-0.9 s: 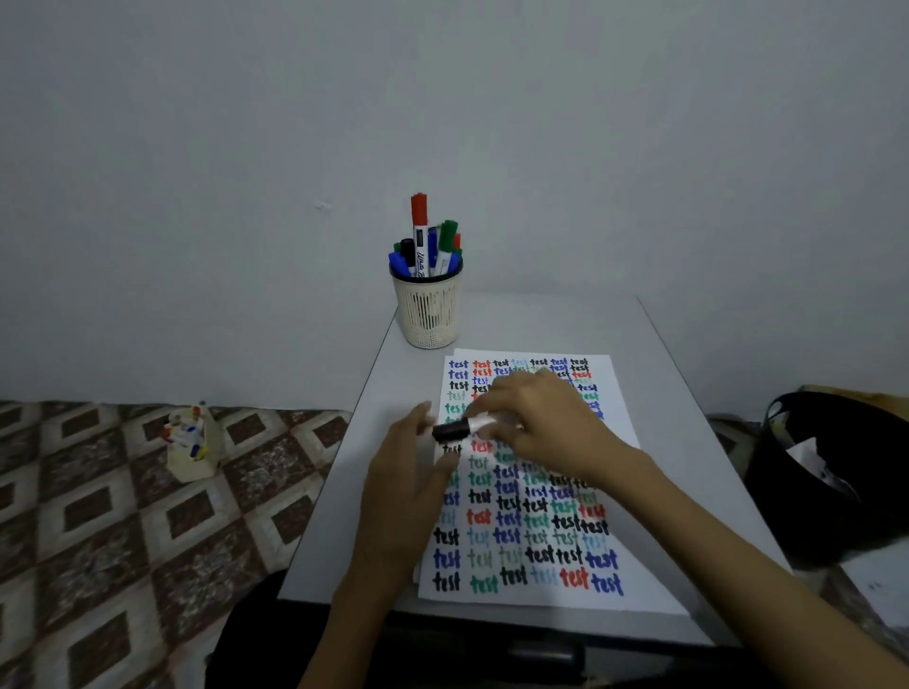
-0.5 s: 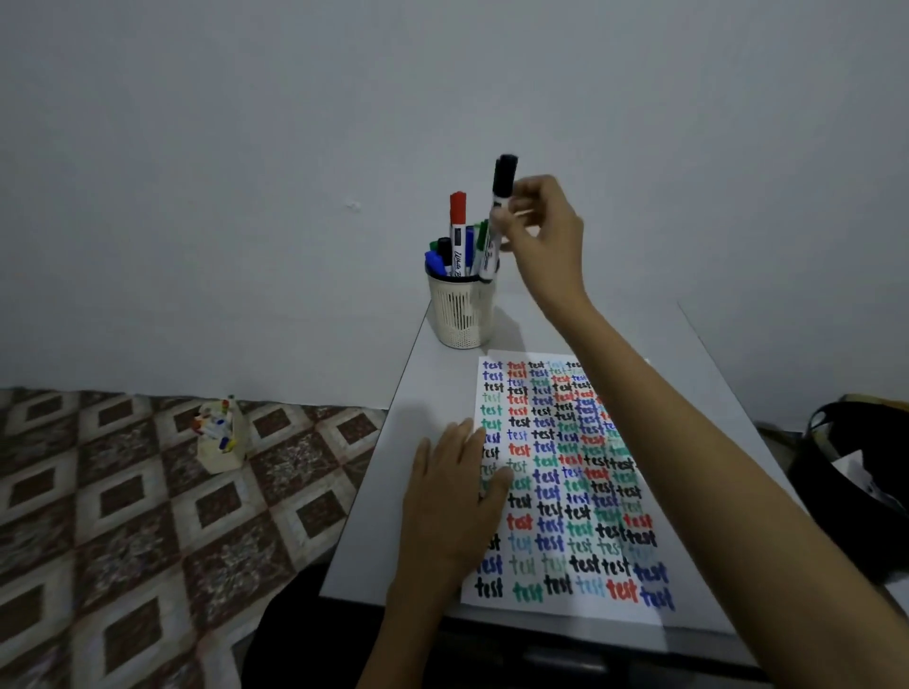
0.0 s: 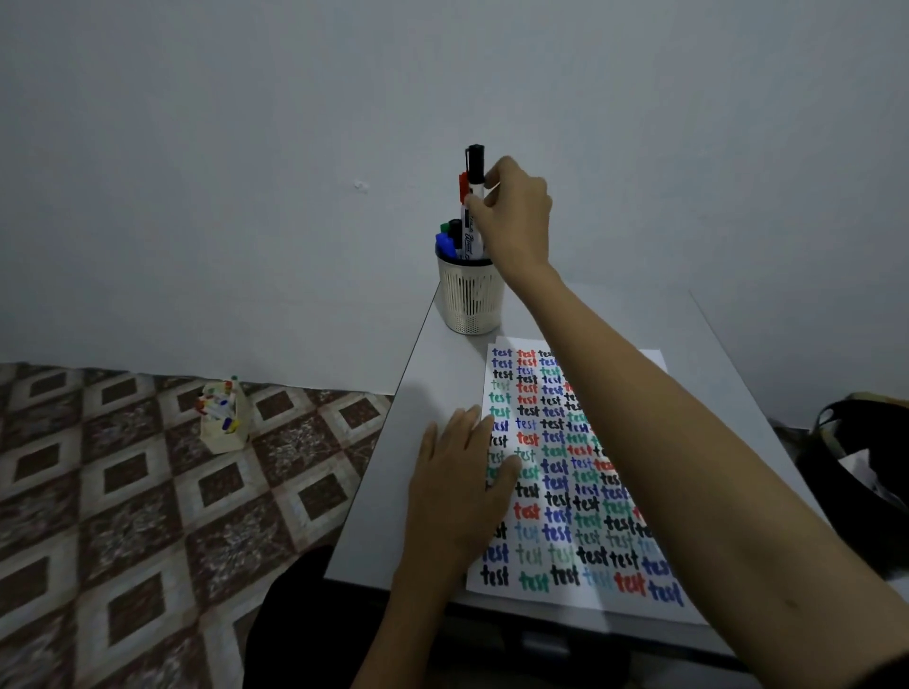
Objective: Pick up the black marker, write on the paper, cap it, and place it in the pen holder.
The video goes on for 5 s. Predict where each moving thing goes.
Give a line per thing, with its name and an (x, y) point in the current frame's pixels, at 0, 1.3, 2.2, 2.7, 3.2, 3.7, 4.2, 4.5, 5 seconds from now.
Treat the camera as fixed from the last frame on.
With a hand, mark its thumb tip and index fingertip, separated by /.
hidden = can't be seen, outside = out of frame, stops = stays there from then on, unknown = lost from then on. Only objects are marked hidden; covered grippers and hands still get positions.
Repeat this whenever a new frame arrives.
black-capped marker: (474, 207) (474, 211) (493, 207) stops
paper sheet with colorful writing: (579, 457) (579, 457) (579, 457) (579, 457) (579, 457) (599, 459) (598, 458) (597, 446) (585, 399)
left hand: (516, 452)/(489, 402) (517, 458)/(491, 406) (516, 456)/(489, 408) (519, 455)/(491, 404) (520, 453)/(493, 406) (544, 577)/(504, 439) (543, 599)/(510, 467) (542, 576)/(511, 461) (537, 492)/(507, 412)
right hand: (474, 189)/(488, 188) (477, 221)/(493, 207) (492, 236)/(510, 226) (565, 306)/(571, 296) (649, 460)/(668, 417) (714, 623)/(707, 459) (705, 632)/(690, 485) (714, 613)/(681, 483) (675, 509)/(666, 430)

